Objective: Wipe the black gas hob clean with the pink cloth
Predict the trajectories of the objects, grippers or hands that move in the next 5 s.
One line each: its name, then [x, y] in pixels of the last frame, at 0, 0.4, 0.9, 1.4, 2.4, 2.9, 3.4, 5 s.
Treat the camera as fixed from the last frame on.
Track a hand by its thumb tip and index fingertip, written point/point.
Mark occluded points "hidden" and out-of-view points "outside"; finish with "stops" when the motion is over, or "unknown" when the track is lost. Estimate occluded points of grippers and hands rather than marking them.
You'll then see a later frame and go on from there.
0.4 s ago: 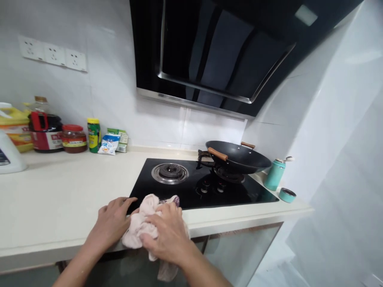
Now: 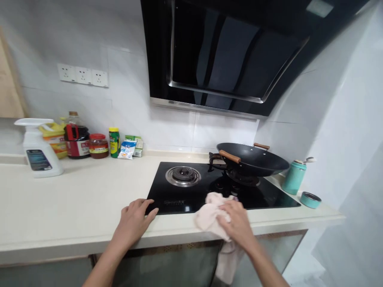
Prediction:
pink cloth with purple print: [215, 217] [250, 203] [166, 227] [173, 175] [187, 192] [193, 183] hidden [248, 194]
left hand: [154, 208]/[153, 203] [155, 208]/[153, 203] [146, 203]/[152, 202] [144, 204]/[150, 201] [150, 208]/[152, 205] stops
right hand: [220, 215]/[219, 209] [253, 206]/[257, 202] [172, 219]/[175, 220] [176, 176]/[178, 174] [192, 197]/[191, 187] [204, 188]/[196, 182] unknown

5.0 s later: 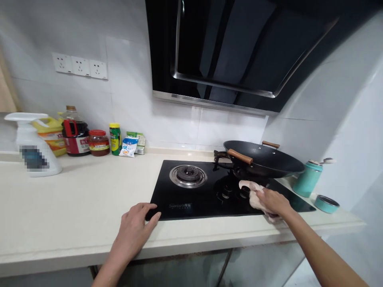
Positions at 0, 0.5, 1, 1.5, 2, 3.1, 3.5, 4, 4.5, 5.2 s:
pink cloth with purple print: [259, 198] [248, 216] [209, 204] [164, 221] [201, 209] [74, 219] [176, 232] [206, 229] [77, 243] [163, 221]
left hand: [157, 213]/[157, 208] [159, 216]/[159, 211] [160, 218]/[159, 211] [154, 212]/[152, 197] [222, 228]/[212, 206] [79, 220]/[74, 217] [200, 248]/[202, 224] [219, 252]/[216, 234] [84, 240]/[87, 231] [173, 213]/[172, 203]
right hand: [254, 192]/[257, 195] [241, 216]/[244, 213] [200, 197]/[206, 195] [165, 199]/[159, 203] [223, 209]/[219, 212] [222, 207]/[217, 208] [222, 207]/[218, 208] [225, 209]/[220, 211] [221, 211]/[218, 212] [221, 209]/[219, 211]

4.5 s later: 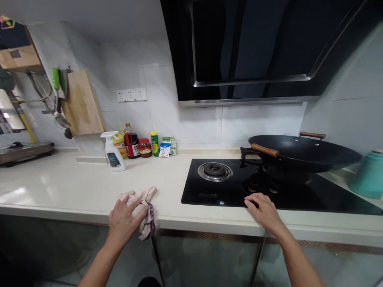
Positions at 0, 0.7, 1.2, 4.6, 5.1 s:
pink cloth with purple print: [142, 210] [195, 203] [199, 198] hidden [200, 174]
left hand: [146, 208]/[147, 204] [202, 198]/[201, 190] [208, 188]/[203, 182] unknown
right hand: [247, 200]/[244, 201] [247, 198]/[245, 201] [219, 185]/[220, 191] unknown

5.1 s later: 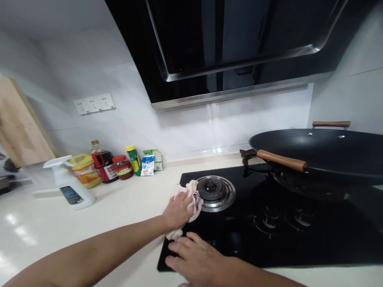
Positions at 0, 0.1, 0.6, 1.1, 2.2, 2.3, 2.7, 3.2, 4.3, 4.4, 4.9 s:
pink cloth with purple print: [191, 202] [195, 211] [189, 202] [186, 177] outside outside [162, 227] [163, 206] [144, 238] [151, 232] outside
left hand: [191, 207]/[195, 202] [190, 223]/[196, 215] [189, 195]/[188, 187] [185, 173]/[181, 170] outside/[149, 270] [150, 268]/[156, 244] [170, 205]/[171, 196] [164, 196]/[160, 189] [151, 218]/[151, 210] [163, 210]/[161, 205] [160, 278]/[161, 253]
right hand: outside/[168, 265] outside/[165, 274] outside/[173, 286] unknown

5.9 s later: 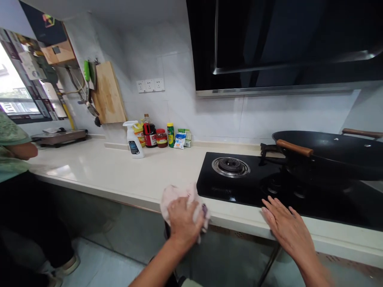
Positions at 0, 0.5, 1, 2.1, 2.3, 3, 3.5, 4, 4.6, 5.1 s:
pink cloth with purple print: [183, 205] [242, 217] [165, 206] [263, 226] [258, 223] [211, 212] [261, 227] [240, 222] [213, 216] [231, 194]
left hand: [201, 211]/[197, 204] [252, 239]/[257, 222] [156, 209]/[160, 197] [266, 245]/[263, 214] [259, 244]/[259, 211] [192, 185]/[193, 182] [195, 189]/[194, 187] stops
right hand: [265, 213]/[263, 201] [266, 213]/[262, 203] [262, 211]/[260, 200] [290, 209]/[278, 197] [253, 225]/[260, 203] [187, 223]/[189, 197] [254, 234]/[253, 215] unknown

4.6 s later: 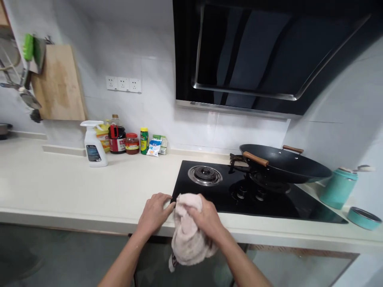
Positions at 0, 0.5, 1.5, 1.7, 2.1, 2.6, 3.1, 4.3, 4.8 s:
pink cloth with purple print: [191, 230] [208, 205] [217, 202] [218, 198] [225, 185] [210, 166] [185, 173] [227, 184] [235, 175]
right hand: [188, 207]/[190, 203] [214, 187]/[216, 180] [218, 193]/[221, 194] [221, 190]/[221, 190] [225, 179]/[227, 174] [206, 168]/[208, 165] [177, 174]/[184, 177] [224, 185]/[221, 178] [231, 175]/[234, 172]

